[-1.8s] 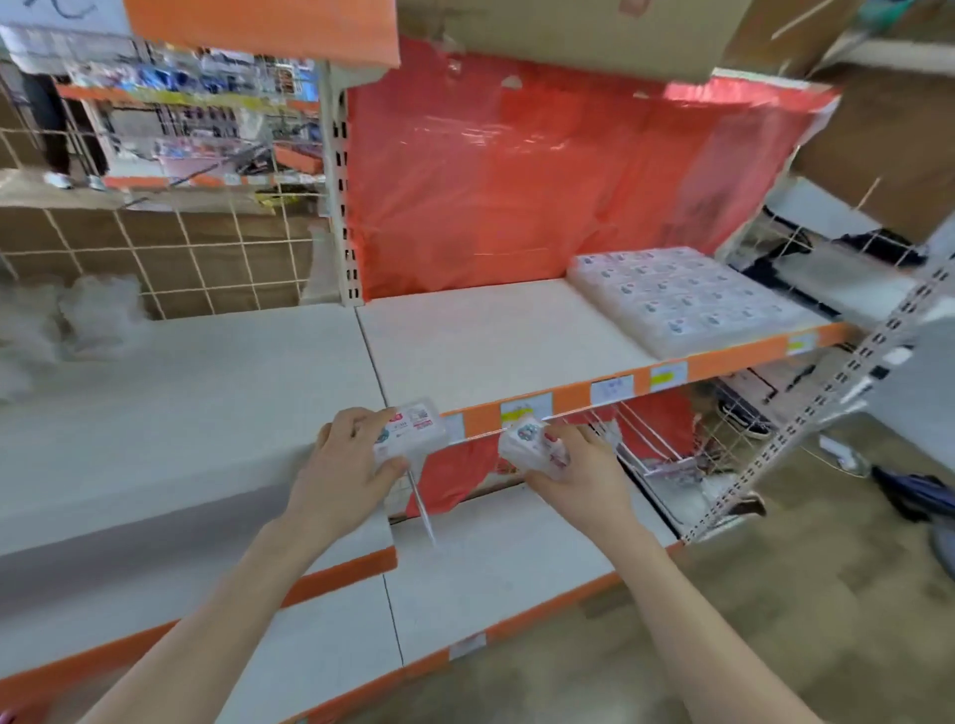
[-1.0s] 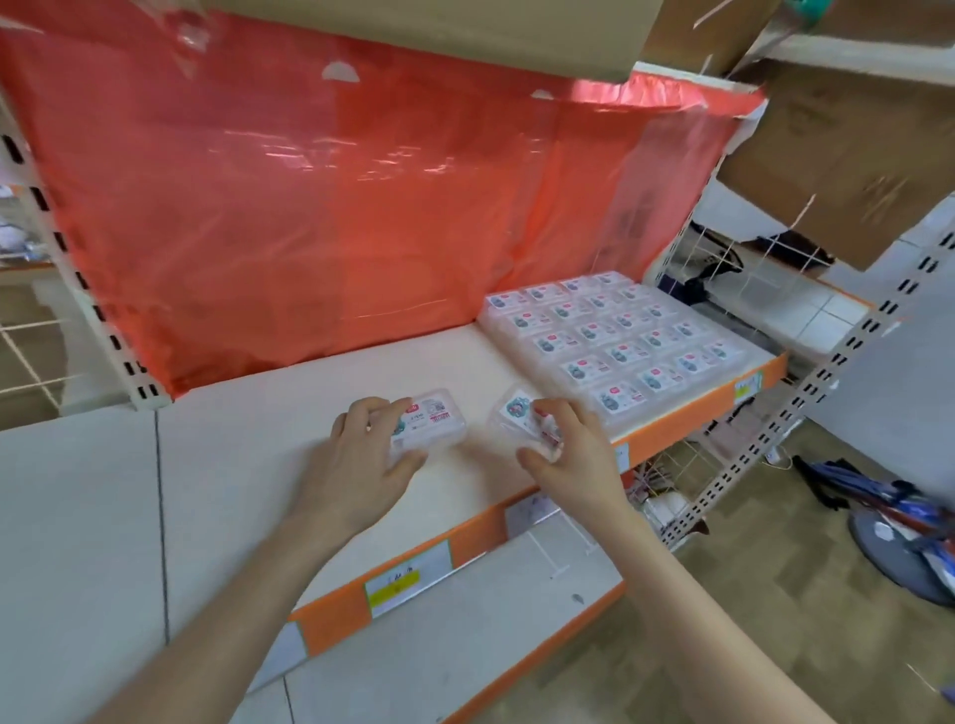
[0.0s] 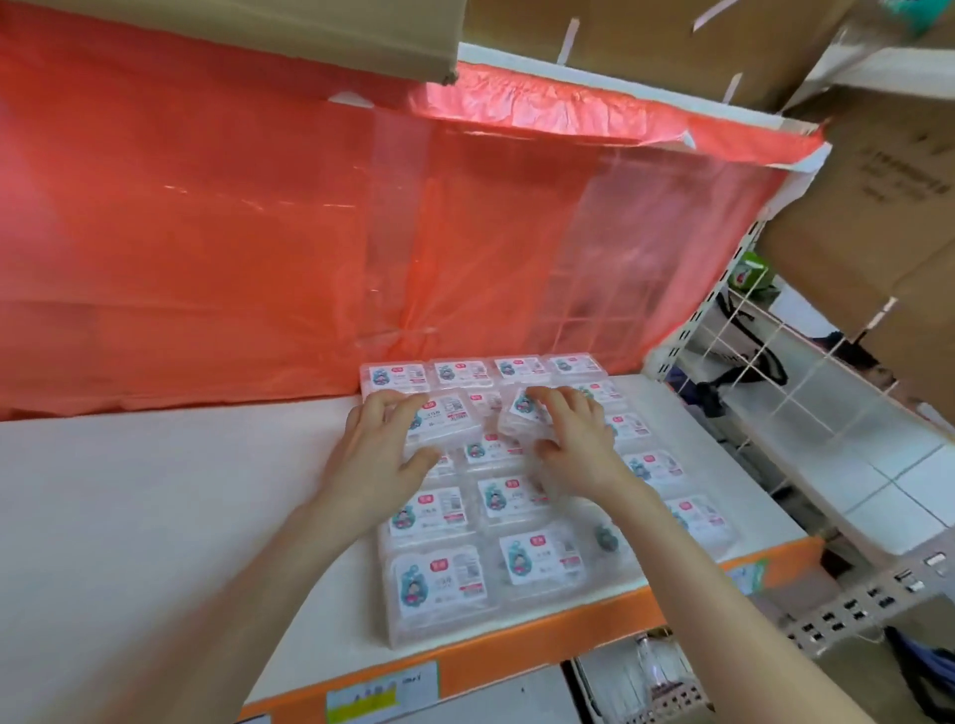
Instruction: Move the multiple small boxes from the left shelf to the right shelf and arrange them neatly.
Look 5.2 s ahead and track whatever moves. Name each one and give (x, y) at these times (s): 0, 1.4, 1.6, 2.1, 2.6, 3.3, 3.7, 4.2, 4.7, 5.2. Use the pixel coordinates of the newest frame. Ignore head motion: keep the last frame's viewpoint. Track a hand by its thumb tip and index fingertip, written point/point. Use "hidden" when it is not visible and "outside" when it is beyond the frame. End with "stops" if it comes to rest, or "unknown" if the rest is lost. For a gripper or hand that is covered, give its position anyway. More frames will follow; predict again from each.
small clear plastic box with label: (440, 418) (507, 380) (507, 379) (509, 381) (512, 376) (518, 361) stops
small clear plastic box with label: (534, 412) (575, 359) (578, 358) (578, 358) (579, 356) (578, 357) (580, 356) (576, 355) (576, 355) hidden
left hand: (436, 438)/(425, 383) (511, 394)/(501, 349) (511, 396)/(502, 349) (531, 422)/(523, 370) (534, 419)/(524, 368) (545, 404)/(529, 358) (546, 404)/(531, 357) (487, 415)/(466, 373) (364, 471)/(342, 413) outside
right hand: (544, 438)/(526, 386) (566, 381)/(561, 349) (565, 380)/(566, 344) (567, 378)/(566, 348) (580, 375)/(583, 347) (574, 385)/(577, 356) (574, 385)/(577, 356) (574, 385)/(578, 354) (390, 442)/(395, 394) outside

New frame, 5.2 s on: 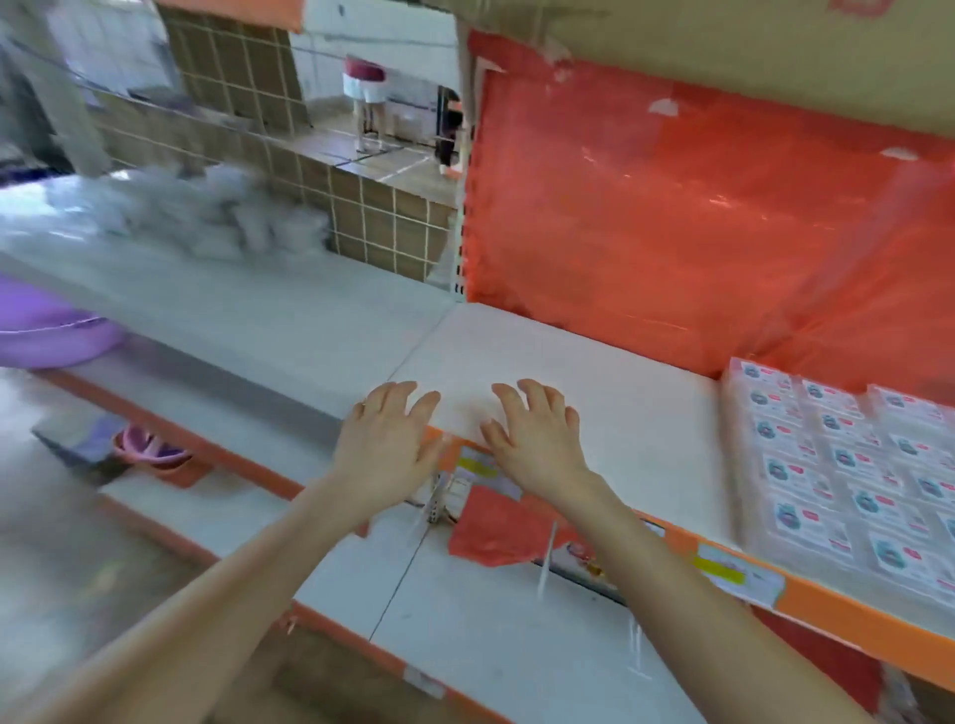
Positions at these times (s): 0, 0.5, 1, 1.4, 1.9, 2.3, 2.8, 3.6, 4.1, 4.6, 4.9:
small clear plastic box with label: hidden hidden (311, 220) (311, 220) (311, 220) (311, 220) (287, 223) (211, 219) (185, 224) (174, 236) (191, 243)
left hand: (447, 429)/(436, 382) (240, 438)/(226, 396) (233, 325)/(220, 294) (239, 287)/(230, 263) (224, 240)/(230, 219) (227, 231)/(239, 213) (227, 244)/(242, 226) (235, 253)/(240, 209) (218, 268)/(236, 216) (225, 288)/(244, 252) (211, 261)/(220, 238)
right hand: (485, 416)/(494, 379) (285, 408)/(298, 374) (264, 312)/(275, 289) (268, 278)/(281, 261) (272, 236)/(289, 225) (282, 224)/(306, 215) (279, 230)/(302, 225) (267, 240)/(243, 239) (275, 240)/(240, 255) (231, 295)/(248, 261) (255, 301)/(273, 276)

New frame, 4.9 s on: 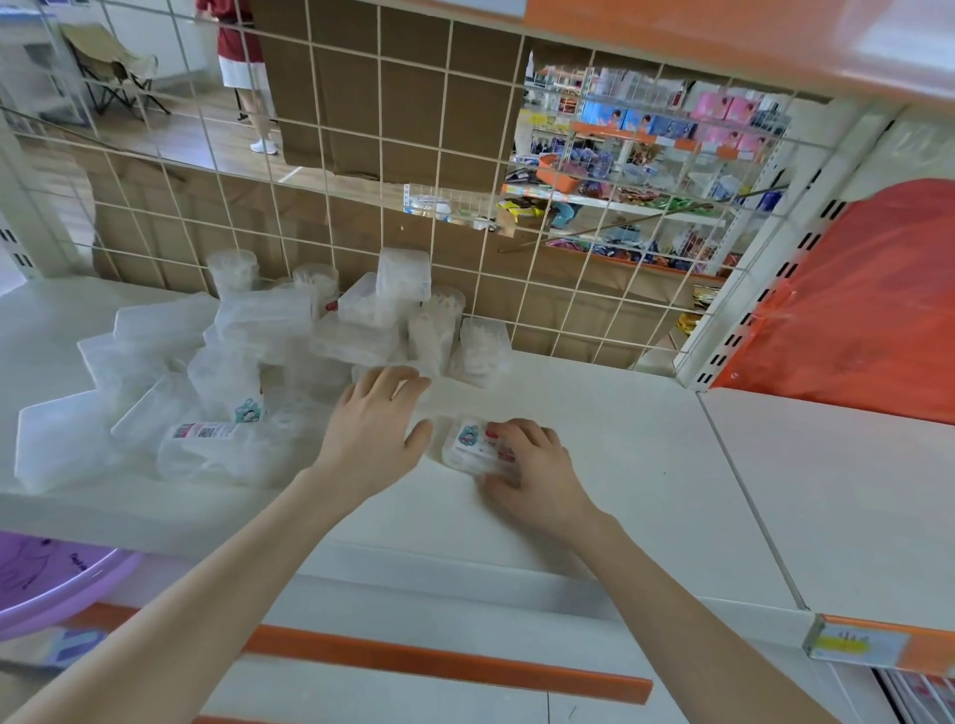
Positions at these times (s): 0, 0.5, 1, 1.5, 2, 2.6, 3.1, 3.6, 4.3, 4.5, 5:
small clear plastic box with label: (480, 448) (492, 450) (493, 477) (493, 477) (493, 477) (493, 477) (493, 477) (473, 461) (551, 495) (712, 572) outside
small clear plastic box with label: (382, 378) (387, 384) (478, 402) (474, 413) (459, 424) (411, 410) (432, 446) (397, 470) (407, 478) (489, 518) outside
left hand: (415, 432)/(417, 392) (410, 403)/(427, 371) (453, 398)/(467, 370) (458, 435)/(442, 365) (442, 458)/(423, 378) (398, 419)/(414, 404) (444, 486)/(419, 402) (406, 487)/(382, 426) (414, 509)/(387, 450) (494, 543)/(461, 481) outside/(824, 659)
right hand: (489, 474)/(487, 423) (495, 471)/(495, 420) (481, 427)/(484, 380) (468, 451)/(485, 382) (462, 466)/(463, 382) (439, 461)/(451, 392) (447, 428)/(457, 402) (490, 476)/(497, 427) (556, 518)/(561, 469) (641, 554)/(645, 498) outside

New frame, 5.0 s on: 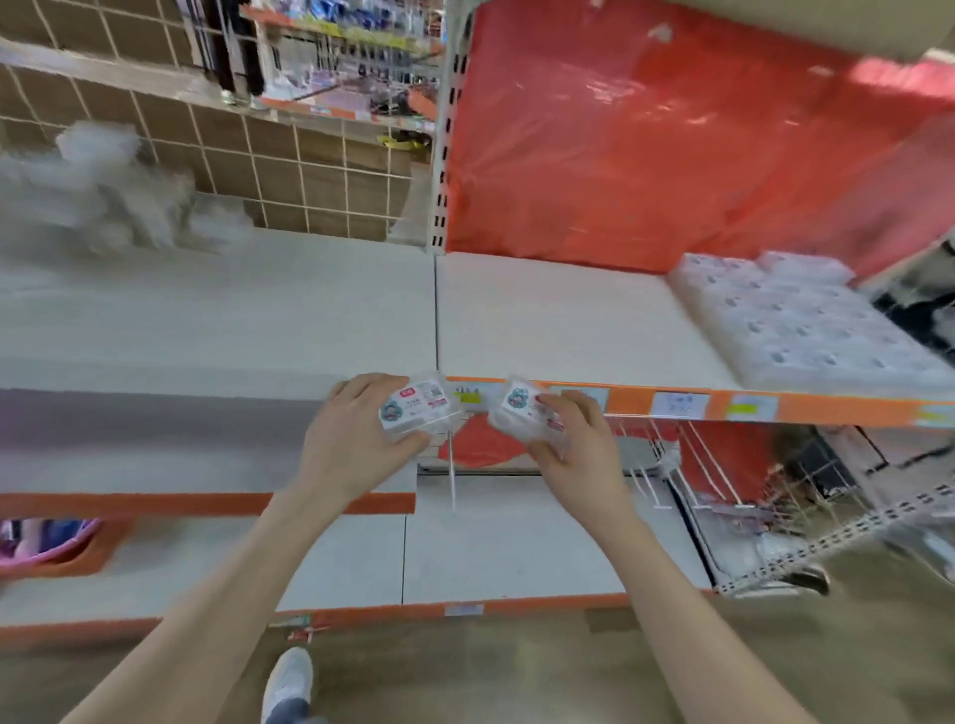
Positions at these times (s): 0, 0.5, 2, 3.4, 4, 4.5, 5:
small clear plastic box with label: (530, 413) (753, 438) (821, 266) (825, 274) (823, 277) (817, 278) (781, 256)
small clear plastic box with label: (418, 408) (609, 403) (715, 271) (732, 259) (741, 257) stops
left hand: (421, 434)/(400, 386) (630, 429)/(605, 382) (735, 278)/(719, 249) (730, 270)/(732, 250) (747, 275)/(750, 253) (751, 277)/(751, 253) (750, 301)/(734, 273)
right hand: (536, 443)/(540, 401) (710, 467)/(718, 427) (780, 299)/(770, 273) (798, 305)/(786, 278) (796, 302)/(786, 277) (797, 301)/(787, 276) (768, 278)/(760, 251)

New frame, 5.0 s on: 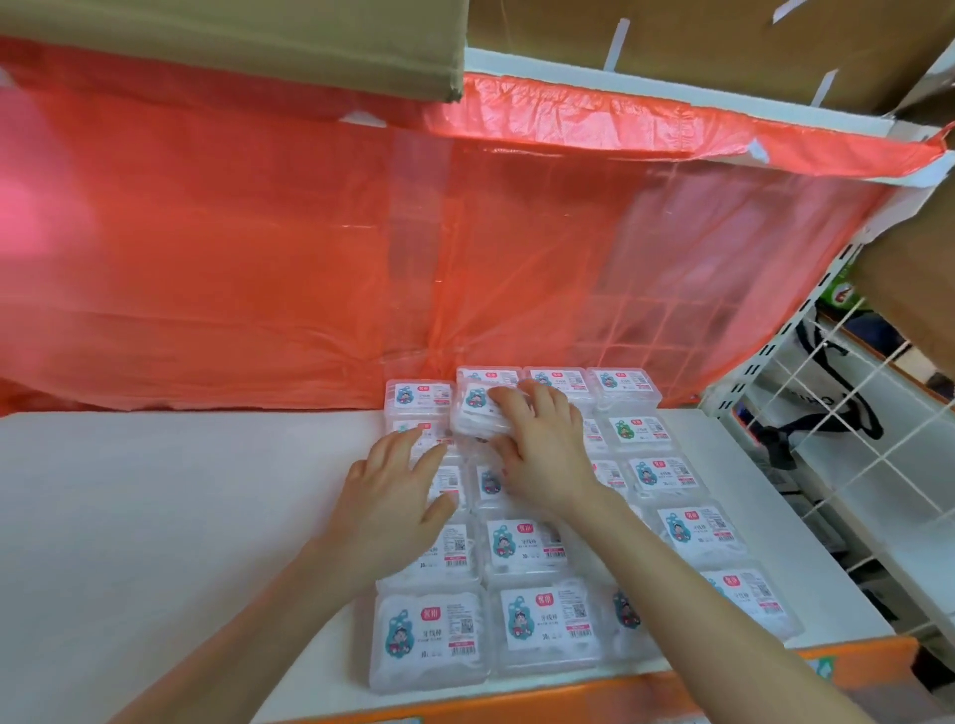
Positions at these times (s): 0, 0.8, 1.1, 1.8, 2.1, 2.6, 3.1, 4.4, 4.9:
small clear plastic box with label: (489, 408) (418, 402) (417, 402) (422, 388) (423, 387) (418, 389) (418, 389) hidden hidden
left hand: (453, 482)/(445, 426) (406, 474)/(400, 419) (435, 454)/(429, 400) (448, 438)/(436, 389) (446, 440)/(434, 387) (412, 456)/(391, 404) (44, 616)/(27, 548) outside outside
right hand: (498, 432)/(490, 387) (439, 433)/(436, 394) (470, 453)/(481, 423) (468, 450)/(479, 428) (471, 450)/(479, 430) (449, 440)/(456, 403) (89, 585)/(121, 514) outside outside

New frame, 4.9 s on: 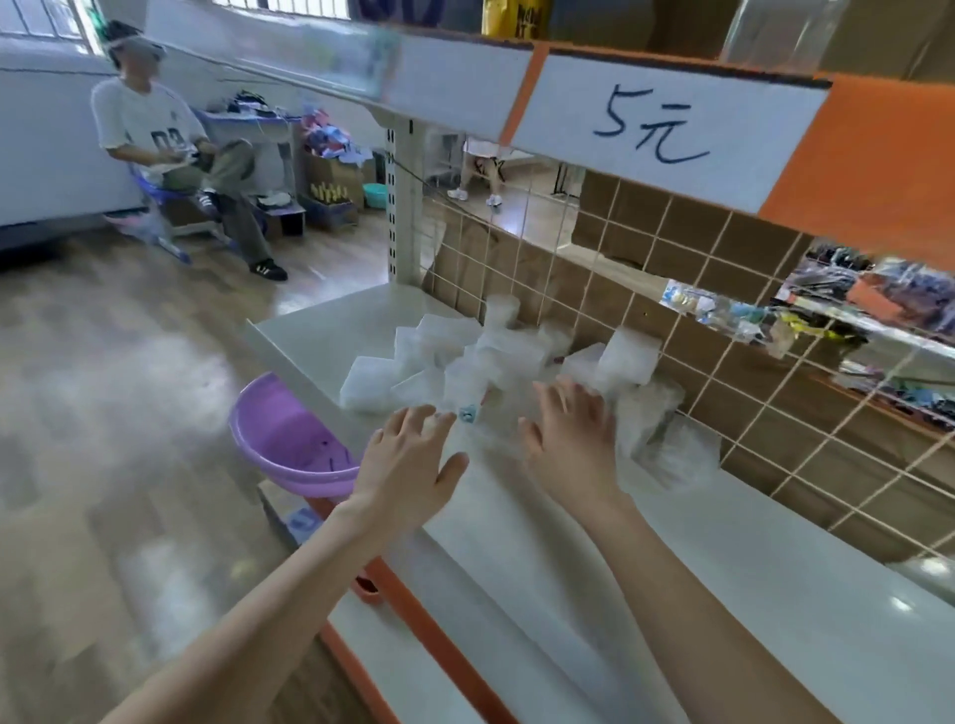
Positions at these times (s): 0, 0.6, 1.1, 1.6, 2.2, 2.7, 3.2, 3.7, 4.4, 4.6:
small clear plastic box with label: (628, 358) (620, 347) (601, 378) (606, 452) (621, 497) (712, 589) (796, 633) (903, 699) stops
small clear plastic box with label: hidden hidden hidden (535, 400) (535, 400) (535, 400) (608, 477) (702, 553) (745, 566) (755, 600)
left hand: (462, 445)/(450, 402) (504, 383)/(508, 351) (538, 399)/(552, 372) (588, 471)/(614, 415) (603, 523)/(638, 452) (635, 561)/(658, 500) (638, 525)/(624, 483) (680, 520)/(690, 528) (702, 532)/(734, 549) (695, 530)/(733, 568)
right hand: (526, 413)/(539, 376) (584, 365)/(624, 355) (600, 393)/(624, 395) (669, 467)/(639, 472) (719, 507)/(667, 512) (698, 630)/(730, 570) (760, 644)/(788, 609) (774, 607)/(774, 571) (742, 571)/(765, 507) (739, 622)/(757, 528)

